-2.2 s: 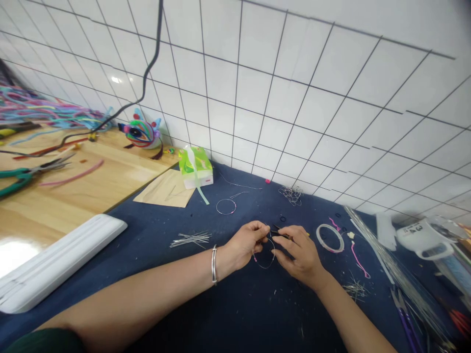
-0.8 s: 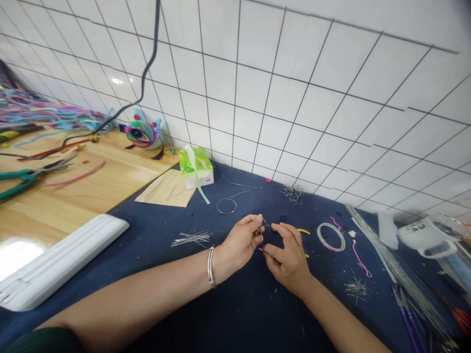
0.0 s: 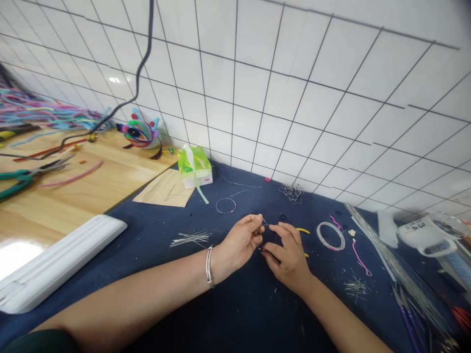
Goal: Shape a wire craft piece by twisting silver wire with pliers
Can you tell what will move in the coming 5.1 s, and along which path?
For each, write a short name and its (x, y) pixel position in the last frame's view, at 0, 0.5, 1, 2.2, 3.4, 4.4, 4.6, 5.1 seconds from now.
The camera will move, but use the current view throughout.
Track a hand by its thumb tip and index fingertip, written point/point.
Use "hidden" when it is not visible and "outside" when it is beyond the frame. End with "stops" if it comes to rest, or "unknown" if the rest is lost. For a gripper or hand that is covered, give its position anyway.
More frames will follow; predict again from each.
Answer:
silver wire loop with pink bead: (266, 242) (266, 241) (263, 242) (260, 249) (262, 252) (265, 251) stops
left hand: (263, 215)/(262, 222) (264, 216)/(262, 220) (265, 219)/(262, 226) (266, 222)/(262, 229) (269, 231)/(267, 233) (267, 225)/(265, 233) stops
right hand: (270, 250)/(266, 248) (272, 249)/(268, 247) (269, 255)/(266, 254) (262, 265)/(260, 261) (273, 256)/(270, 249) (278, 239)/(276, 237) (278, 241)/(277, 237) (278, 243)/(279, 238)

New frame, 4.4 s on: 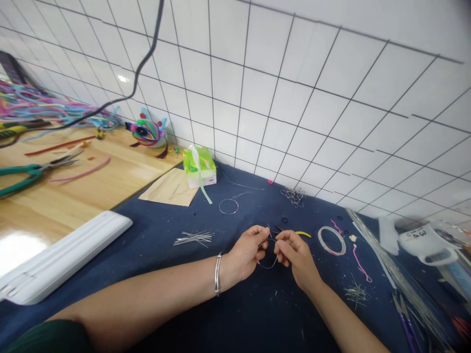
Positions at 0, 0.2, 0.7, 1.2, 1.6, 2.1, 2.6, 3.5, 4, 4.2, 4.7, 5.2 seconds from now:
silver wire loop with pink bead: (267, 253) (267, 254) (269, 252) (268, 252) (267, 248) (264, 237) stops
left hand: (270, 227)/(267, 236) (271, 229)/(268, 236) (272, 229)/(271, 235) (272, 229)/(270, 234) (270, 226)/(268, 231) (263, 217)/(261, 223) (264, 217)/(262, 224) (268, 221)/(267, 226) stops
right hand: (280, 242)/(278, 240) (280, 243)/(279, 240) (280, 245)/(281, 240) (278, 246)/(280, 242) (281, 242)/(280, 241) (289, 241)/(286, 229) (297, 231)/(293, 226) (288, 245)/(289, 240) (288, 246)/(288, 243) (289, 244)/(288, 240) stops

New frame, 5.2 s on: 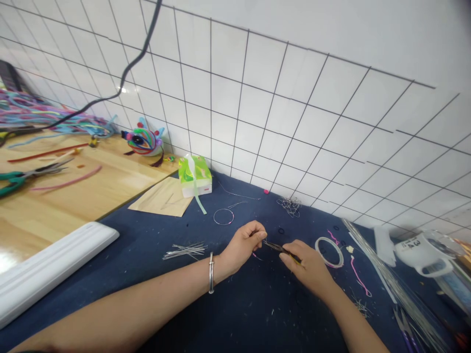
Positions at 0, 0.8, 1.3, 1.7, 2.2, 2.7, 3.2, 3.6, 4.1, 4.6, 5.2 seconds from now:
silver wire loop with pink bead: (260, 250) (260, 250) (261, 252) (262, 251) (262, 250) (263, 248) (264, 247) (260, 243) (266, 248) (266, 247) (259, 238)
yellow-handled pliers: (286, 252) (287, 251) (287, 252) (288, 252) (289, 251) (289, 250) (290, 251) (288, 246) (283, 241) (283, 244) (283, 245)
left hand: (265, 233)/(265, 237) (265, 232)/(265, 235) (267, 232)/(267, 236) (268, 233)/(268, 236) (267, 230)/(267, 233) (267, 232)/(268, 235) (267, 232)/(269, 236) (263, 226)/(262, 229) (267, 232)/(267, 236) (267, 231)/(268, 235) (257, 223)/(262, 227)
right hand: (285, 255)/(281, 252) (287, 255)/(285, 250) (286, 256)/(284, 253) (286, 256)/(284, 258) (288, 255)/(285, 255) (288, 255)/(286, 256) (289, 255)/(288, 256) (282, 249)/(281, 245) (277, 242)/(273, 240) (278, 246)/(275, 245) (280, 247)/(280, 239)

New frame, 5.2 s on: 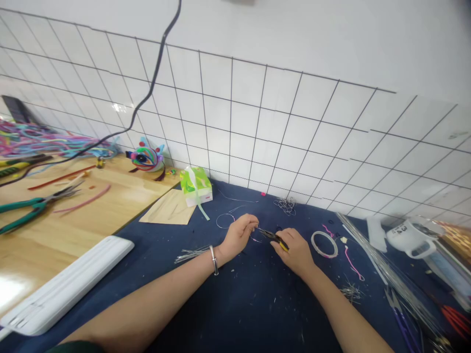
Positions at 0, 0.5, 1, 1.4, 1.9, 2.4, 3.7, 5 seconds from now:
silver wire loop with pink bead: (257, 235) (258, 233) (264, 230) (261, 227) (264, 229) stops
left hand: (254, 223)/(259, 226) (255, 225)/(260, 227) (259, 228)/(263, 227) (256, 223)/(258, 224) (259, 227)/(261, 228) (259, 227)/(262, 228) (257, 233)/(265, 234) (262, 232)/(265, 227)
right hand: (276, 242)/(276, 236) (277, 242)/(278, 236) (281, 238)/(282, 233) (284, 235)/(284, 230) (284, 236)/(284, 232) (284, 237)/(284, 231) (284, 240)/(285, 237) (288, 238)/(287, 233)

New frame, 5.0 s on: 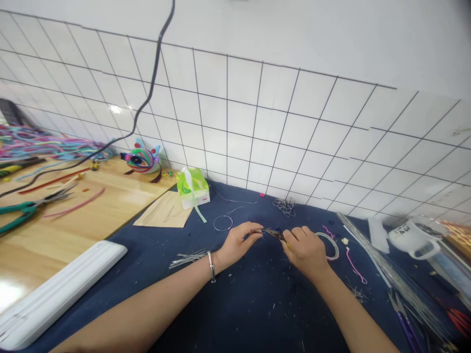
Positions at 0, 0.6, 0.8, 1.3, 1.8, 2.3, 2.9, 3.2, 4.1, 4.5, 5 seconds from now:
silver wire loop with pink bead: (265, 232) (257, 233) (254, 239) (251, 250) (251, 247) (250, 241) (254, 241) (252, 241) (252, 239) stops
yellow-handled pliers: (283, 240) (280, 242) (279, 243) (275, 251) (276, 249) (276, 246) stops
left hand: (260, 235)/(263, 229) (256, 229)/(259, 231) (256, 230)/(257, 234) (252, 235)/(251, 237) (253, 233)/(252, 235) (253, 230)/(253, 232) (254, 231)/(254, 234) (255, 228)/(254, 232) (256, 227)/(257, 231) (254, 223)/(254, 226) (255, 227)/(257, 230)
right hand: (286, 241)/(286, 235) (281, 242)/(282, 241) (278, 246)/(279, 246) (271, 256)/(274, 260) (272, 253)/(273, 253) (274, 251)/(275, 250) (274, 251)/(275, 251) (275, 250)/(276, 250) (277, 246)/(279, 244) (276, 246)/(279, 243) (276, 248)/(277, 247)

